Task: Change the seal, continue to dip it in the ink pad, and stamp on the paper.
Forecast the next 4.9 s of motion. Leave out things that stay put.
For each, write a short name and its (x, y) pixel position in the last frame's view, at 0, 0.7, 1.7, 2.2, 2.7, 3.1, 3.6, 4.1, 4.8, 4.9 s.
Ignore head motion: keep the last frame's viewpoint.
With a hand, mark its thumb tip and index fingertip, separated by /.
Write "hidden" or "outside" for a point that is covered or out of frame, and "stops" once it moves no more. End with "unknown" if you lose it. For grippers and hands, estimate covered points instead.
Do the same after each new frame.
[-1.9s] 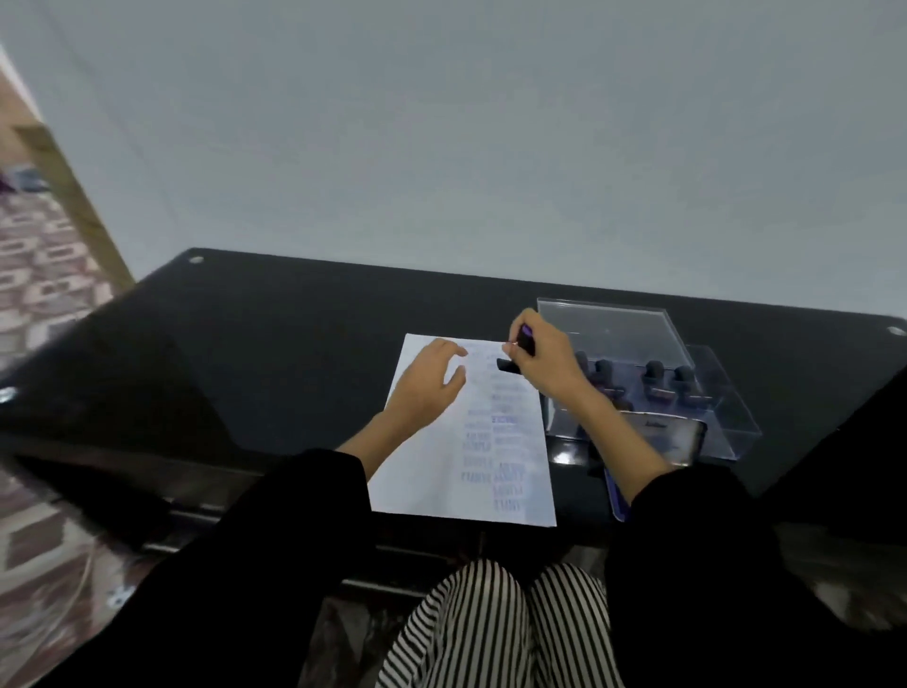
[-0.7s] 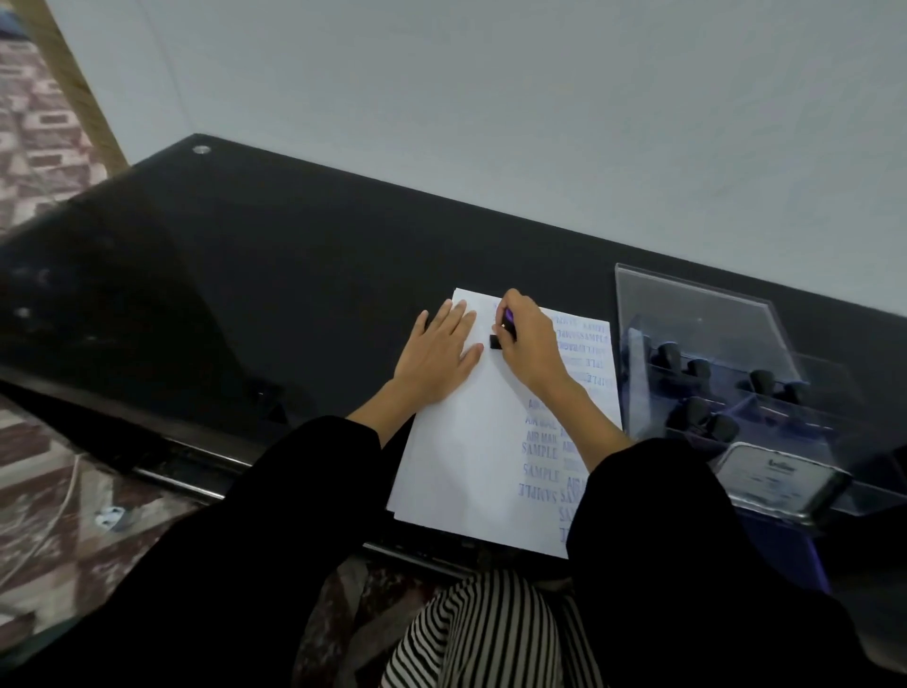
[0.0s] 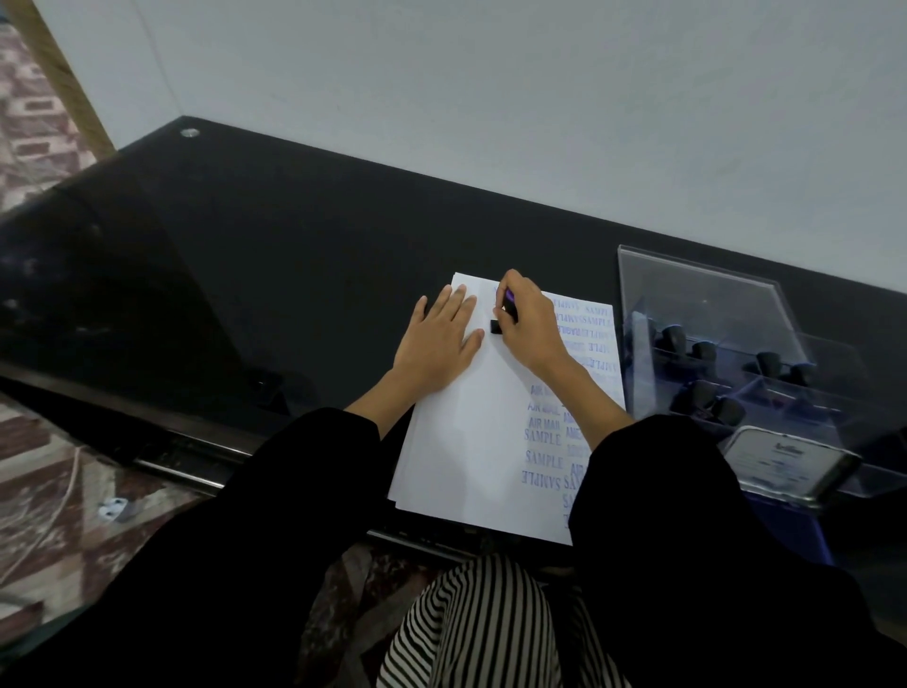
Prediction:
black rubber stamp with purple top: (506, 314) (506, 313) (703, 334) (714, 362) (711, 377) (727, 371) hidden hidden hidden hidden
black rubber stamp with blue top: (804, 377) (804, 377) (804, 377) (804, 377) (804, 377) (804, 377) (804, 373) (804, 368) (775, 369) (775, 366)
left hand: (479, 326)/(470, 289) (478, 326)/(469, 289) (613, 339)/(614, 302) (677, 373)/(670, 331) (666, 378)/(665, 336) (662, 378)/(665, 338) (705, 368)/(700, 330) (832, 362)/(820, 312) (810, 379)/(803, 324) (811, 378)/(804, 324)
right hand: (500, 304)/(502, 298) (498, 302)/(501, 296) (694, 308)/(687, 320) (688, 353)/(693, 336) (662, 381)/(677, 369) (692, 374)/(714, 374) (745, 366)/(745, 379) (838, 358)/(837, 349) (812, 366)/(817, 348) (814, 365)/(813, 348)

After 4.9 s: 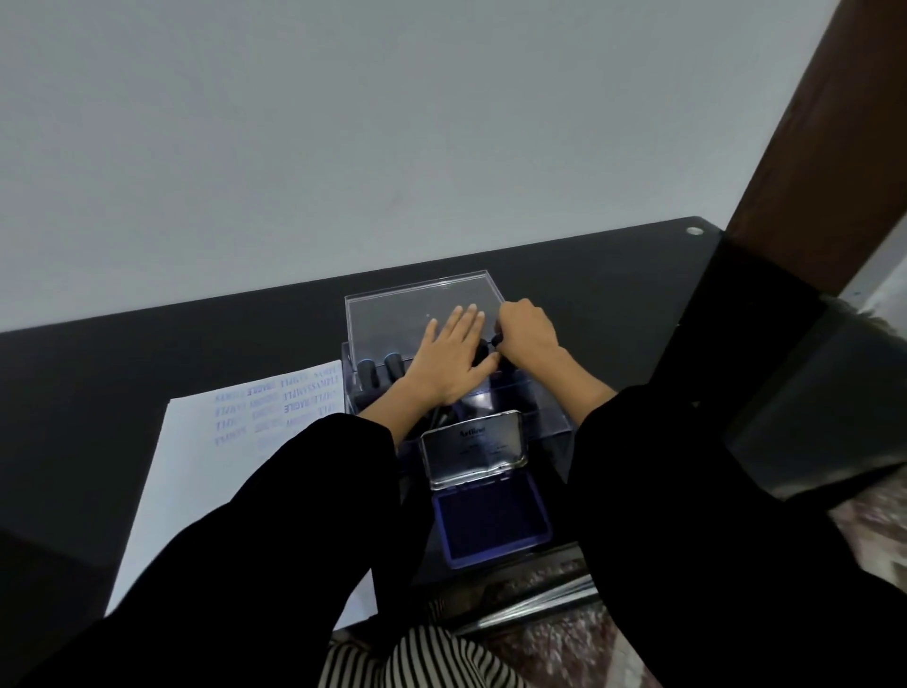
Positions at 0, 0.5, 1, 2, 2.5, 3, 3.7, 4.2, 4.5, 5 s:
black rubber stamp with blue top: (500, 343) (501, 319) (513, 392) (492, 507) (490, 502) (491, 512) (489, 506) (490, 499) (490, 503) (494, 507)
left hand: (495, 352)/(479, 308) (490, 339)/(476, 294) (492, 428)/(478, 367) (479, 600)/(424, 488) (456, 553)/(433, 528) (457, 551)/(426, 519) (454, 549)/(427, 525) (454, 550)/(431, 530) (458, 554)/(425, 514) (467, 590)/(430, 493)
right hand: (505, 336)/(503, 321) (493, 309)/(493, 298) (503, 386)/(499, 361) (482, 509)/(487, 497) (483, 502)/(486, 495) (482, 512)/(487, 512) (482, 510)/(487, 511) (481, 506)/(487, 498) (481, 509)/(485, 505) (480, 514)/(481, 510)

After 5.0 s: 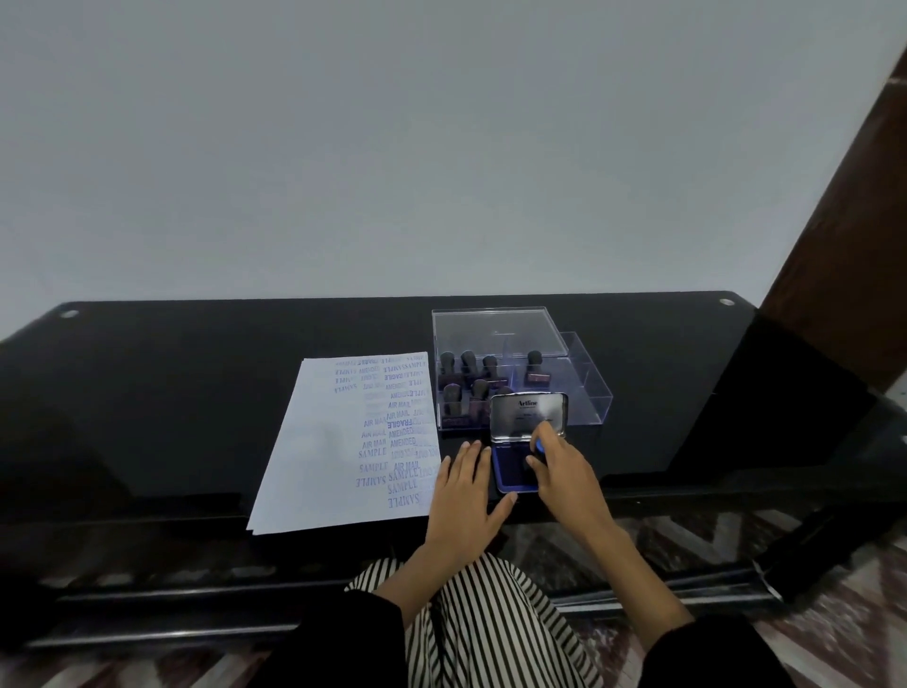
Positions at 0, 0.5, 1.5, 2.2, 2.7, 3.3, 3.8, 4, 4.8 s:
black rubber stamp with blue top: (539, 454) (465, 408) (339, 381) stops
left hand: (518, 489)/(490, 445) (398, 413)/(408, 402) (302, 421)/(314, 392) (304, 421)/(316, 393) (303, 421)/(315, 395) (306, 419)/(316, 395) (308, 419)/(317, 395) stops
right hand: (528, 457)/(531, 449) (448, 412)/(459, 410) (336, 377)/(340, 370) (335, 385)/(336, 374) stops

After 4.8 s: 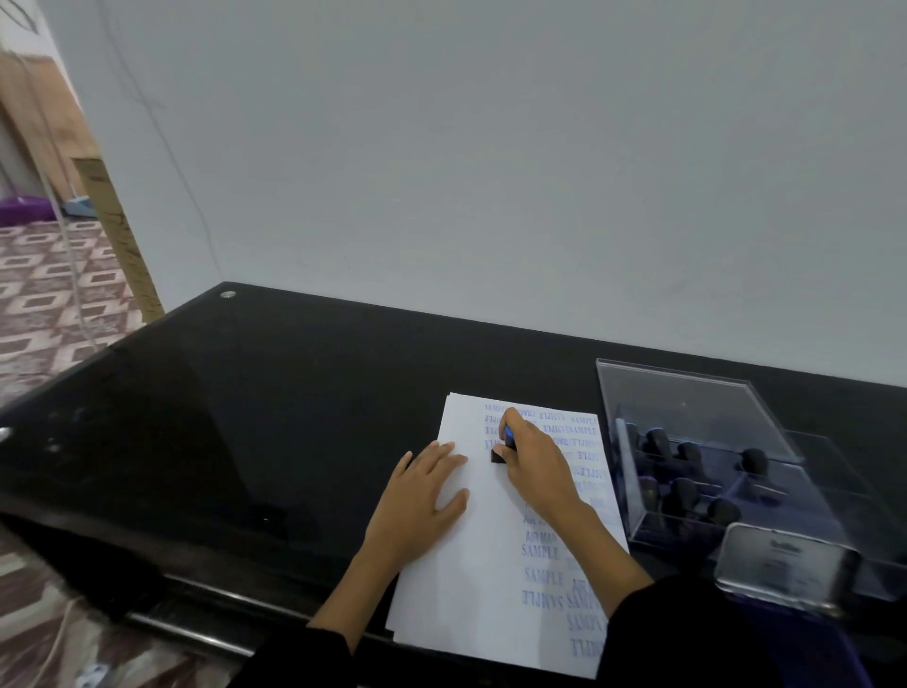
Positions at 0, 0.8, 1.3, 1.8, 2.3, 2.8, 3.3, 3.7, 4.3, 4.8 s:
black rubber stamp with blue top: (505, 445) (792, 534) outside (815, 460) (793, 471) (797, 477) (801, 483) stops
black rubber stamp with blue top: (758, 471) (758, 471) (758, 471) (758, 471) (758, 471) (765, 459) (816, 432) (902, 523) (835, 647) (803, 648)
left hand: (470, 482)/(467, 448) (683, 544)/(693, 530) (800, 449)/(807, 431) (791, 467)/(778, 429) (790, 467)/(776, 426) (770, 446)/(770, 412) (777, 429)/(781, 394) (807, 504)/(817, 459) outside/(695, 592) outside/(695, 586)
right hand: (495, 439)/(503, 435) (742, 526)/(772, 531) (875, 465)/outside (798, 462)/(809, 440) (811, 462)/(816, 445) (754, 449)/(771, 450) (805, 418)/(828, 408) (878, 506)/outside (808, 641)/(822, 617) (788, 625)/(807, 637)

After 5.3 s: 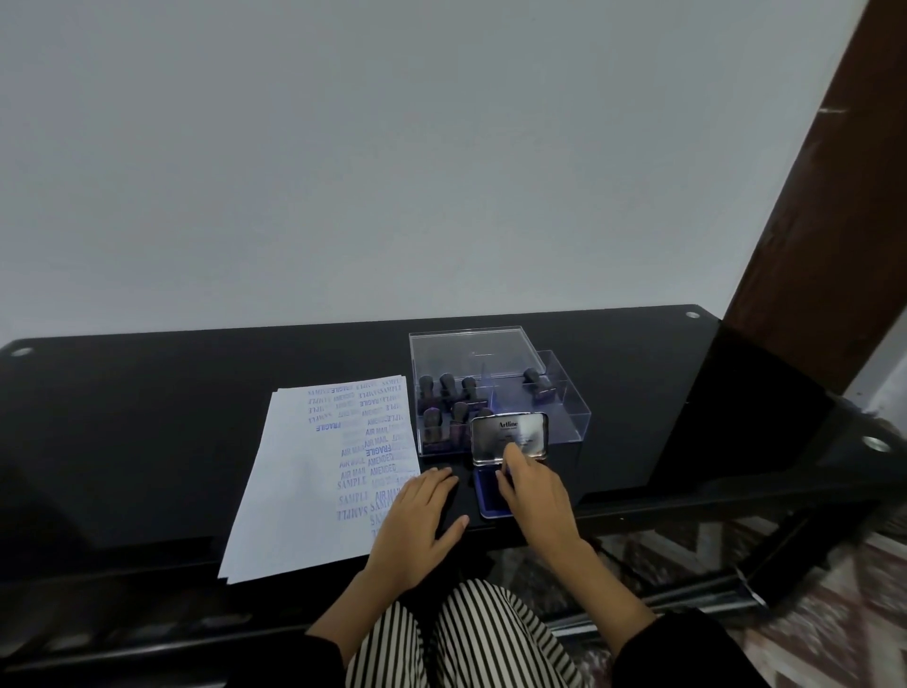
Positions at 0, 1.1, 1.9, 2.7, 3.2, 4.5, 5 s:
black rubber stamp with blue top: (506, 475) (502, 472) (505, 474) (429, 403) (336, 416) (327, 425) (326, 428)
left hand: (468, 515)/(456, 467) (469, 512)/(458, 469) (470, 514)/(458, 467) (383, 418)/(388, 409) (279, 427)/(285, 405) (297, 441)/(295, 415) (297, 441)/(295, 415)
right hand: (500, 462)/(508, 466) (501, 452)/(507, 454) (497, 505)/(509, 475) (409, 400)/(425, 403) (315, 403)/(327, 407) (311, 417)/(318, 416) (314, 426)/(314, 421)

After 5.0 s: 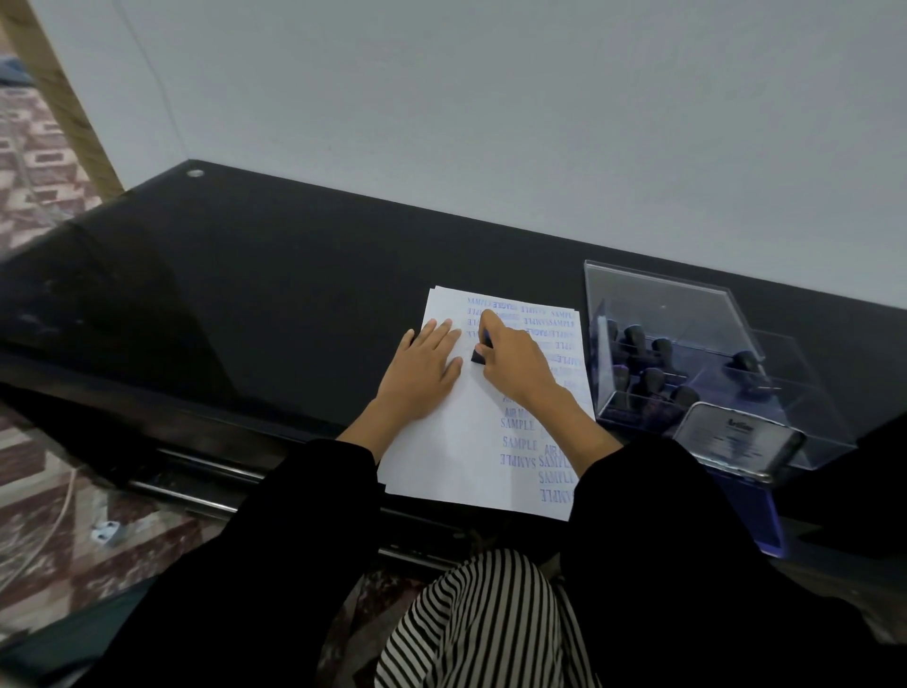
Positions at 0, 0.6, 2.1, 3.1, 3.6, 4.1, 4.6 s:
black rubber stamp with blue top: (483, 346) (484, 346) (535, 333) (736, 465) (729, 487) stops
left hand: (456, 354)/(456, 322) (457, 354)/(455, 322) (457, 343)/(461, 317) (679, 488)/(682, 445) (709, 524)/(670, 445) (729, 538)/(666, 449) (699, 520)/(666, 448)
right hand: (480, 344)/(484, 338) (482, 345)/(484, 339) (528, 329)/(536, 329) (714, 465)/(731, 465) (724, 490)/(732, 483) (724, 488)/(733, 478) (725, 491)/(737, 484)

